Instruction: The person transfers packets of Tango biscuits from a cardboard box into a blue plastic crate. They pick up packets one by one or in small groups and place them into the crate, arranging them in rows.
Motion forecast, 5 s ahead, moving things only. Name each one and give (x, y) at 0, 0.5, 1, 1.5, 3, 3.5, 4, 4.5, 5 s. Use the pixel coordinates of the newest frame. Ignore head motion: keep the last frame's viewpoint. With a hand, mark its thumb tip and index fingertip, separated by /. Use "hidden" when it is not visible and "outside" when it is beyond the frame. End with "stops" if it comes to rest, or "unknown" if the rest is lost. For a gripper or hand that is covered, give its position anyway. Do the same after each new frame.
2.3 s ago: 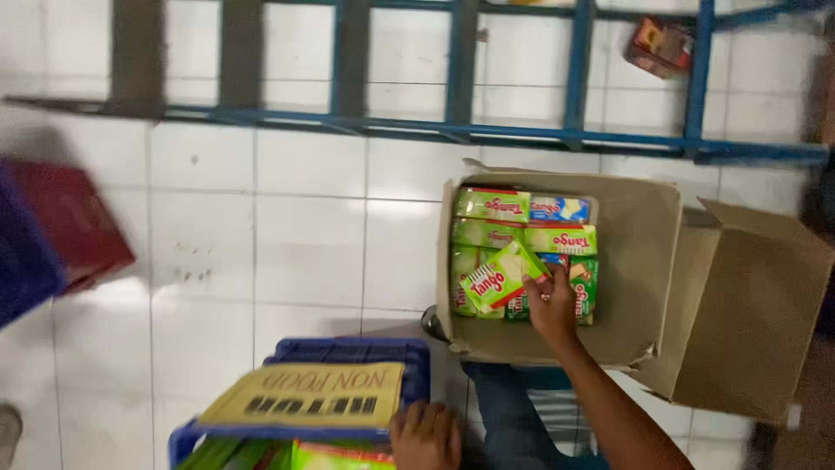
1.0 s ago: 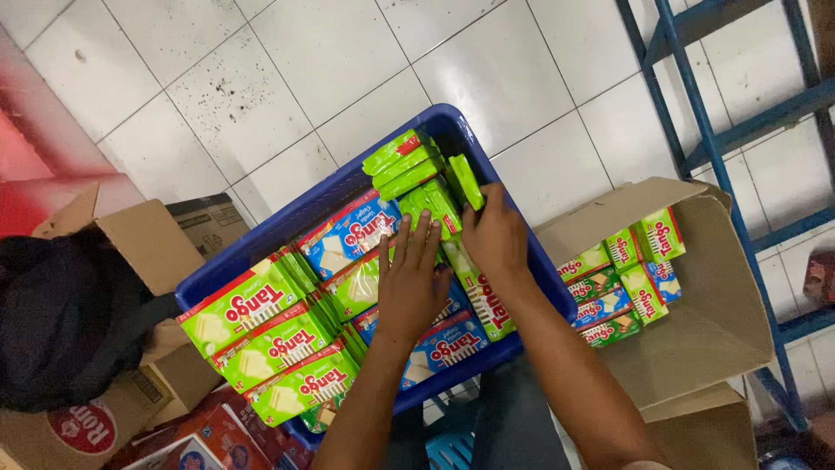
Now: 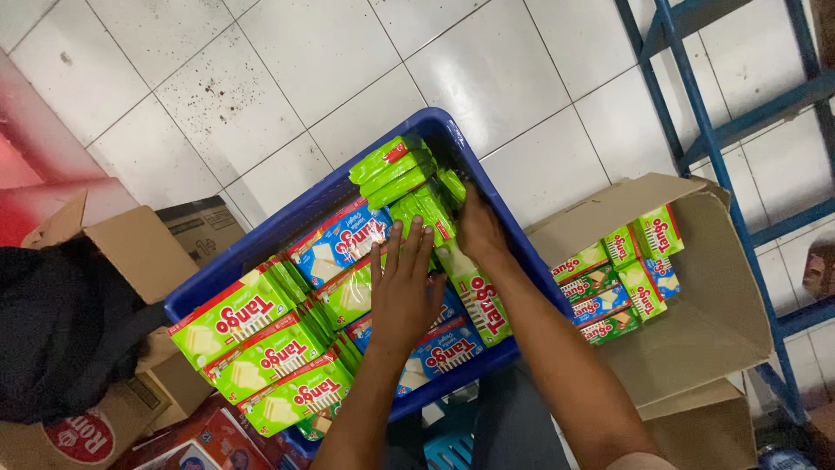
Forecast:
left hand: (443, 281)/(432, 234) (457, 265)/(447, 233) (476, 230)/(463, 202) (473, 197)/(462, 194) (475, 193)/(466, 172) (469, 182)/(450, 178) (464, 196)/(452, 176) (466, 182)/(454, 169) (455, 181)/(439, 170)
right hand: (460, 221)/(463, 195) (462, 231)/(466, 193) (525, 260)/(538, 231) (526, 259)/(539, 226) (532, 258)/(541, 229) stops

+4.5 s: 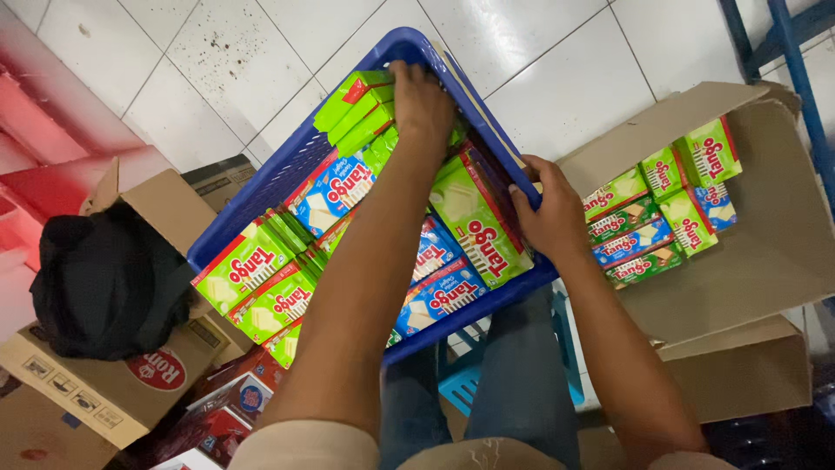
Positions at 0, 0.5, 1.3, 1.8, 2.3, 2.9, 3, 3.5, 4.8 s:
light green Tango wafer packet: hidden hidden (421, 105) (408, 103) (426, 116) (407, 125) (409, 125) (434, 115) (434, 115)
left hand: (447, 114)/(435, 101) (433, 114)/(416, 103) (422, 206)/(422, 157) (398, 183)/(400, 168) (398, 182)/(400, 162) (413, 191)/(406, 142) (413, 191)/(407, 143) (413, 199)/(411, 159) (419, 196)/(431, 163)
right hand: (516, 192)/(524, 162) (517, 191)/(522, 163) (475, 178)/(478, 157) (430, 138)/(418, 110) (455, 125)/(436, 100) (433, 145)/(415, 128) (445, 140)/(426, 122) (496, 138)/(487, 119) (506, 157)/(504, 136)

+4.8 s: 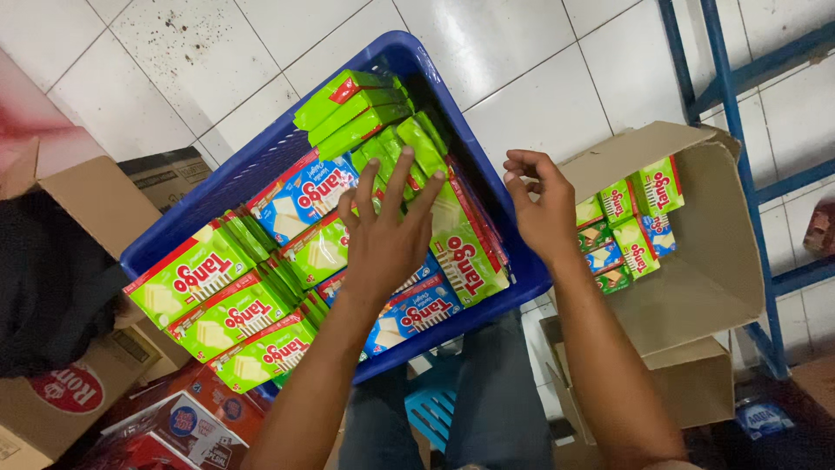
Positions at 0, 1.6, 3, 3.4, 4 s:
light green Tango wafer packet: (637, 248) (637, 248) (654, 246) (669, 270) (449, 238)
right hand: (510, 182)/(510, 161) (513, 231)/(517, 209) (646, 270)/(662, 261) (687, 274)/(706, 269) (453, 222)/(477, 233)

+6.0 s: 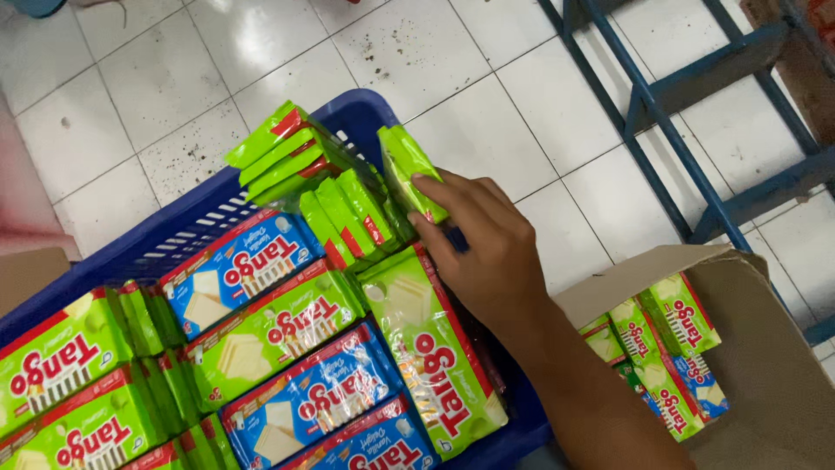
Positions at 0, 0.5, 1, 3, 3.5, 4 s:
light green Tango wafer packet: (411, 174) (339, 218) (340, 230) (338, 238) (399, 260) (399, 260)
right hand: (423, 219)/(418, 190) (375, 249)/(373, 225) (370, 243)/(384, 223) (350, 251)/(361, 237) (556, 359)/(554, 303) (635, 439)/(630, 427)

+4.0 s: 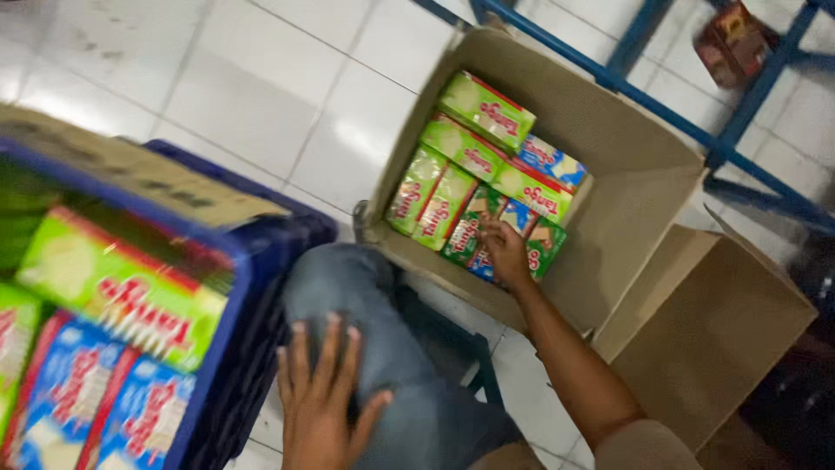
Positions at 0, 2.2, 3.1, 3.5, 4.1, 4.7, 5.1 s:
light green Tango wafer packet: (532, 191) (543, 181) outside outside outside outside outside
left hand: (392, 410)/(360, 346) (365, 361)/(355, 334) (313, 400)/(306, 402) (25, 222)/outside (16, 216)/outside (3, 210)/outside outside
right hand: (484, 235)/(481, 229) (558, 184)/(570, 190) outside outside outside outside outside

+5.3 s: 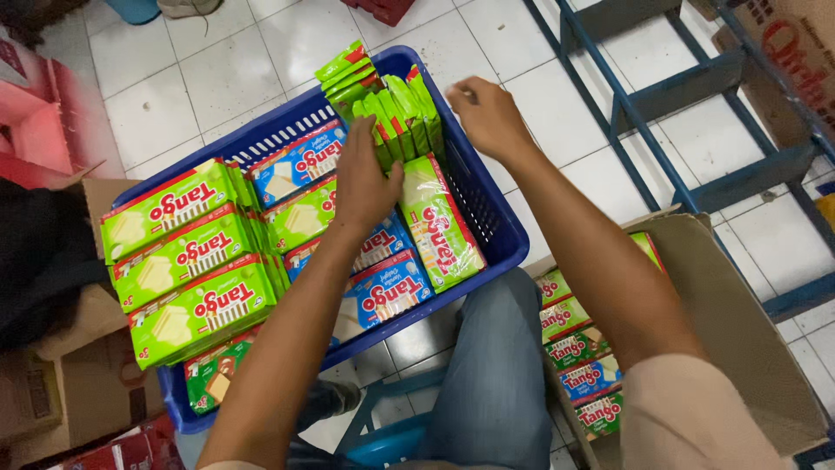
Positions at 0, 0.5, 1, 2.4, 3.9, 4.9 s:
light green Tango wafer packet: (652, 367) (652, 367) (652, 367) (650, 360) (672, 346) (359, 109)
left hand: (401, 168)/(375, 123) (529, 420)/(537, 395) (568, 381)/(563, 366) (590, 368)/(587, 355) (580, 341)/(576, 328) (385, 232)/(384, 196)
right hand: (450, 95)/(451, 97) (611, 317)/(610, 311) (641, 401)/(640, 405) (604, 378)/(630, 360) (700, 363)/(706, 370) (357, 101)/(368, 82)

